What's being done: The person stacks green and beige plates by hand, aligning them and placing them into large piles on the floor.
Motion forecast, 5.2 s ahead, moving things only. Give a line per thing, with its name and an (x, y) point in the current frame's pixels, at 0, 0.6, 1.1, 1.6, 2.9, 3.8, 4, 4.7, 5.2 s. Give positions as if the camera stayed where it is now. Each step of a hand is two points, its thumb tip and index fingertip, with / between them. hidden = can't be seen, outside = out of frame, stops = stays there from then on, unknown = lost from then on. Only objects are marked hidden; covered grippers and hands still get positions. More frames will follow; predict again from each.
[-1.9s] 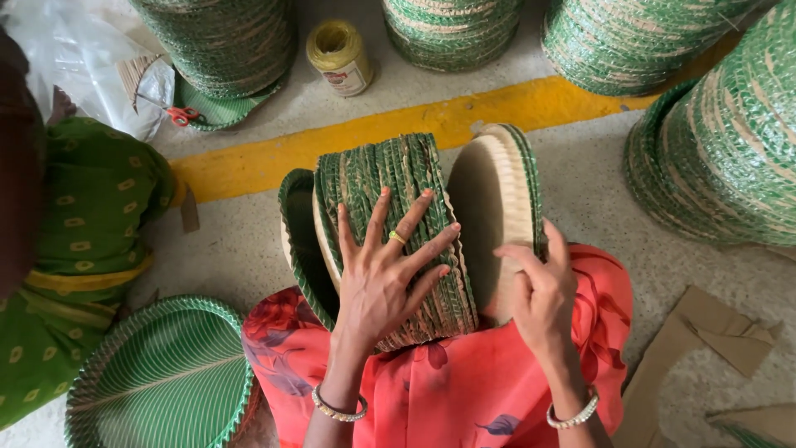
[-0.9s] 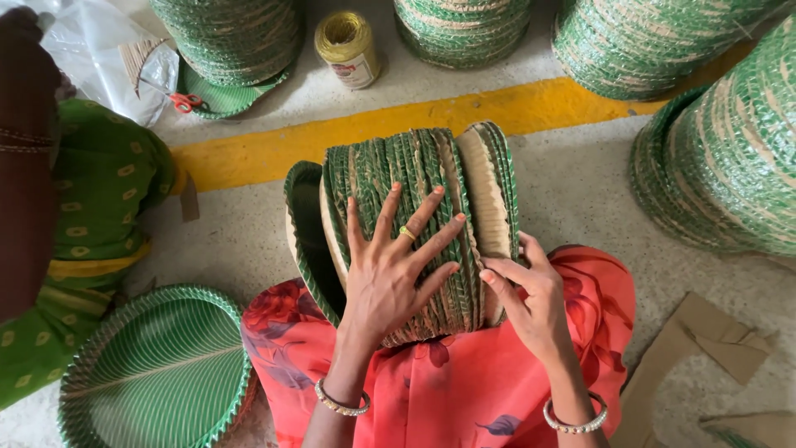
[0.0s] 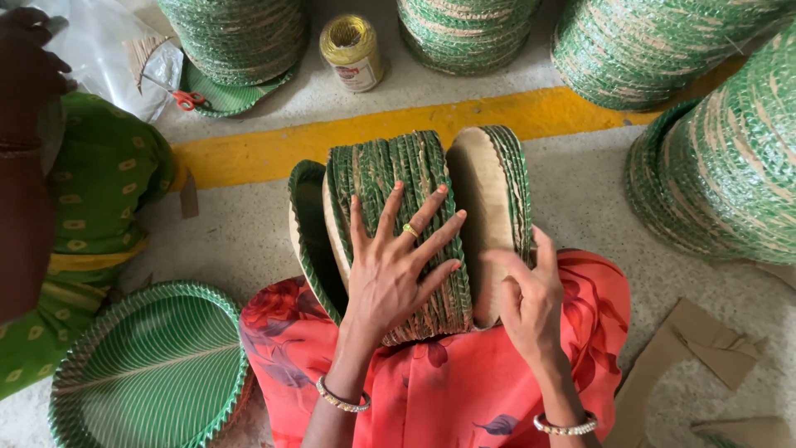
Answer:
stack of green and beige plates: (388, 234) (384, 236) (384, 237) (383, 239) (380, 242) (375, 246) (375, 245) (382, 242) (381, 241)
small bundle of green and beige plates: (493, 224) (489, 223) (491, 224) (486, 223) (479, 226) (473, 227) (471, 228) (482, 224) (483, 222)
left hand: (459, 262)/(463, 213) (457, 260)/(460, 211) (457, 261)/(456, 207) (455, 261)/(446, 208) (458, 266)/(459, 210) (447, 264)/(449, 216) (448, 262)/(451, 216) (457, 266)/(441, 199) (453, 264)/(448, 202)
right hand: (511, 269)/(500, 247) (506, 268)/(499, 247) (478, 277)/(484, 264) (505, 285)/(485, 260) (477, 278)/(480, 252) (493, 278)/(482, 248) (486, 278)/(486, 247) (481, 273)/(483, 261) (464, 279)/(475, 258)

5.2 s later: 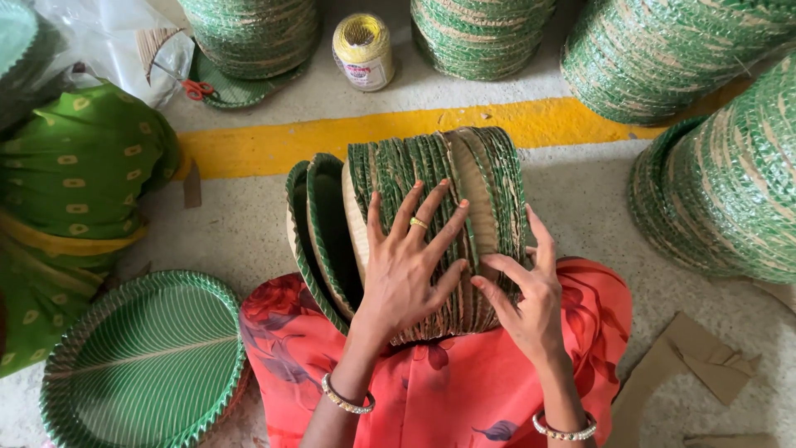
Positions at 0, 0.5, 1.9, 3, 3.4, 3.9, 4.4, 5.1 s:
stack of green and beige plates: (396, 236) (398, 239) (394, 238) (374, 239) (358, 238) (379, 234) (384, 201) (392, 227)
small bundle of green and beige plates: (495, 224) (507, 226) (501, 221) (481, 223) (463, 208) (219, 77) (273, 153) (278, 160)
left hand: (465, 263)/(464, 201) (465, 263)/(465, 200) (468, 262)/(455, 195) (421, 252)/(335, 184) (407, 252)/(369, 187) (444, 254)/(406, 188) (449, 242)/(404, 188) (430, 237)/(395, 179)
right hand: (474, 279)/(485, 259) (523, 275)/(505, 249) (507, 272)/(491, 250) (476, 273)/(518, 234) (470, 245)/(511, 209) (270, 134)/(217, 78) (271, 218)/(248, 193) (459, 273)/(460, 251)

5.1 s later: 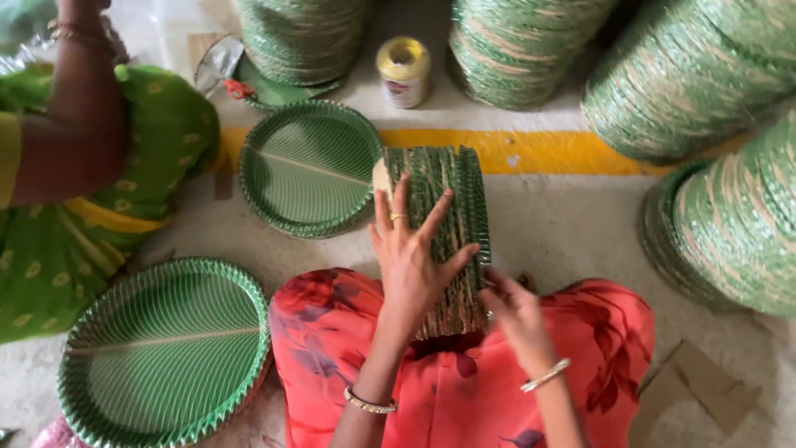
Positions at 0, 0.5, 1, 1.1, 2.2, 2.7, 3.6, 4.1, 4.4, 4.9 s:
stack of green and beige plates: (433, 239) (454, 241) (463, 238) (462, 238) (464, 240) (461, 240) (460, 241) (462, 243) (457, 244) (457, 248)
left hand: (473, 250)/(447, 193) (508, 267)/(490, 222) (508, 262)/(502, 221) (504, 265)/(502, 222) (505, 274)/(504, 227) (504, 274)/(513, 230) (501, 278)/(500, 221) (501, 284)/(500, 223) (500, 283)/(497, 223) (491, 291)/(499, 227)
right hand: (492, 288)/(489, 267) (518, 290)/(533, 260) (509, 292)/(515, 282) (511, 290)/(514, 279) (533, 292)/(524, 273) (521, 292)/(525, 271) (538, 298)/(538, 269) (495, 299)/(506, 274) (517, 298)/(523, 276) (497, 295)/(504, 279)

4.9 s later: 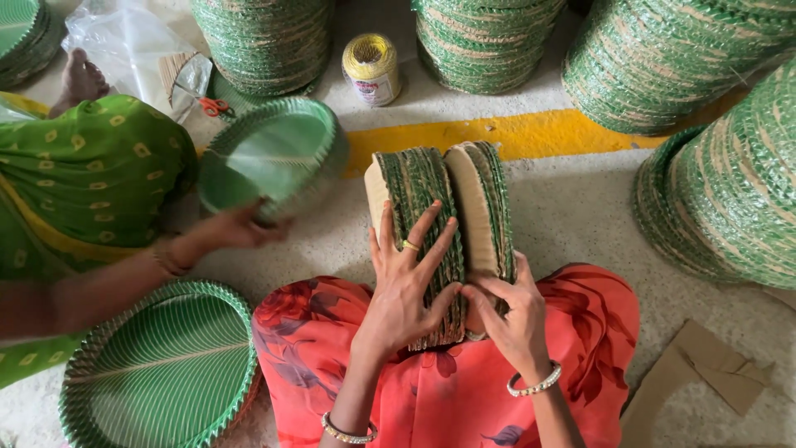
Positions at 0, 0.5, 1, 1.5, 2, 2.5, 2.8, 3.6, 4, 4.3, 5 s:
stack of green and beige plates: (415, 246) (412, 247) (411, 244) (412, 246) (416, 245) (416, 246) (417, 247) (416, 227) stops
small bundle of green and beige plates: (483, 234) (489, 231) (493, 230) (496, 230) (485, 231) (494, 229) (493, 230) (486, 207) (489, 209) stops
left hand: (456, 288)/(455, 222) (455, 286)/(452, 224) (459, 284)/(444, 220) (460, 292)/(455, 231) (467, 297)/(462, 232) (466, 296)/(459, 236) (462, 298)/(462, 238) (458, 298)/(466, 226) (460, 299)/(455, 223) (460, 300)/(457, 226) (463, 299)/(452, 234)
right hand: (469, 289)/(477, 271) (508, 287)/(493, 256) (517, 289)/(496, 261) (489, 275)/(500, 258) (474, 282)/(479, 261) (512, 282)/(490, 255) (463, 284)/(486, 252) (463, 272)/(481, 263) (478, 274)/(479, 263) (483, 270)/(490, 259) (498, 266)/(505, 248)

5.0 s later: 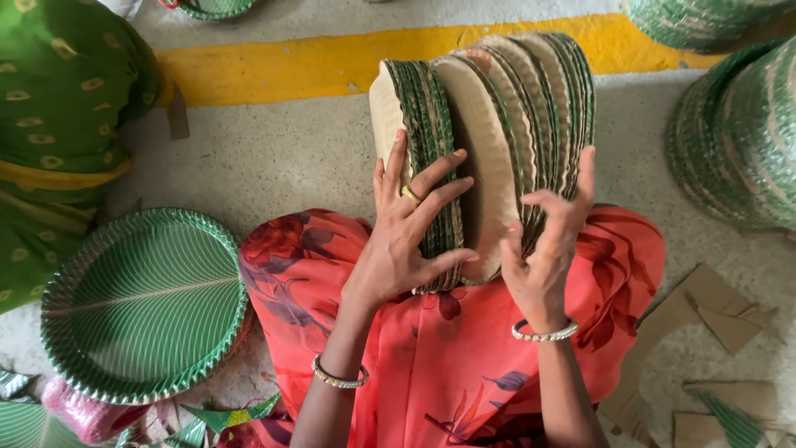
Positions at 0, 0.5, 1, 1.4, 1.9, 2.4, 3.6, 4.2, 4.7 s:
stack of green and beige plates: (417, 172) (404, 192) (349, 187) (409, 193) (196, 97) (375, 43) hidden hidden hidden
small bundle of green and beige plates: (522, 152) (537, 162) (441, 57) outside (234, 97) (255, 101) stops
left hand: (476, 257)/(469, 183) (462, 245)/(461, 198) (402, 255)/(391, 222) (477, 258)/(474, 213) outside (290, 139)/(238, 79) outside/(758, 48) (778, 40)/(744, 73) (756, 114)/(751, 126)
right hand: (517, 220)/(528, 200) (506, 213)/(597, 181) (447, 120)/(514, 15) (196, 30)/(185, 2) (239, 160)/(228, 120) (709, 108)/outside outside outside outside

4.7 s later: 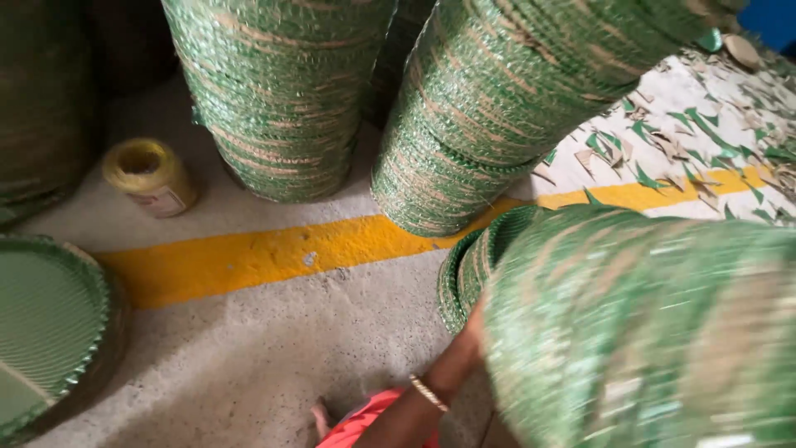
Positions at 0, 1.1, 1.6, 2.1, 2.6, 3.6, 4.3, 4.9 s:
thick stack of green and beige plates: (647, 336) (314, 360) (285, 384) (233, 423) (247, 425) (220, 428) (217, 433) (212, 434)
left hand: (530, 273)/(534, 278) (226, 403)/(222, 353) (276, 415)/(200, 328) (304, 432)/(285, 347) (331, 419)/(275, 325) (335, 424)/(333, 354) (331, 425)/(329, 355) (330, 423)/(322, 354)
right hand: (668, 303)/(645, 297) (385, 395)/(370, 369) (388, 363)/(375, 357) outside/(345, 377) (342, 434)/(337, 410) (387, 421)/(375, 403) (384, 421)/(368, 405) (389, 416)/(372, 403)

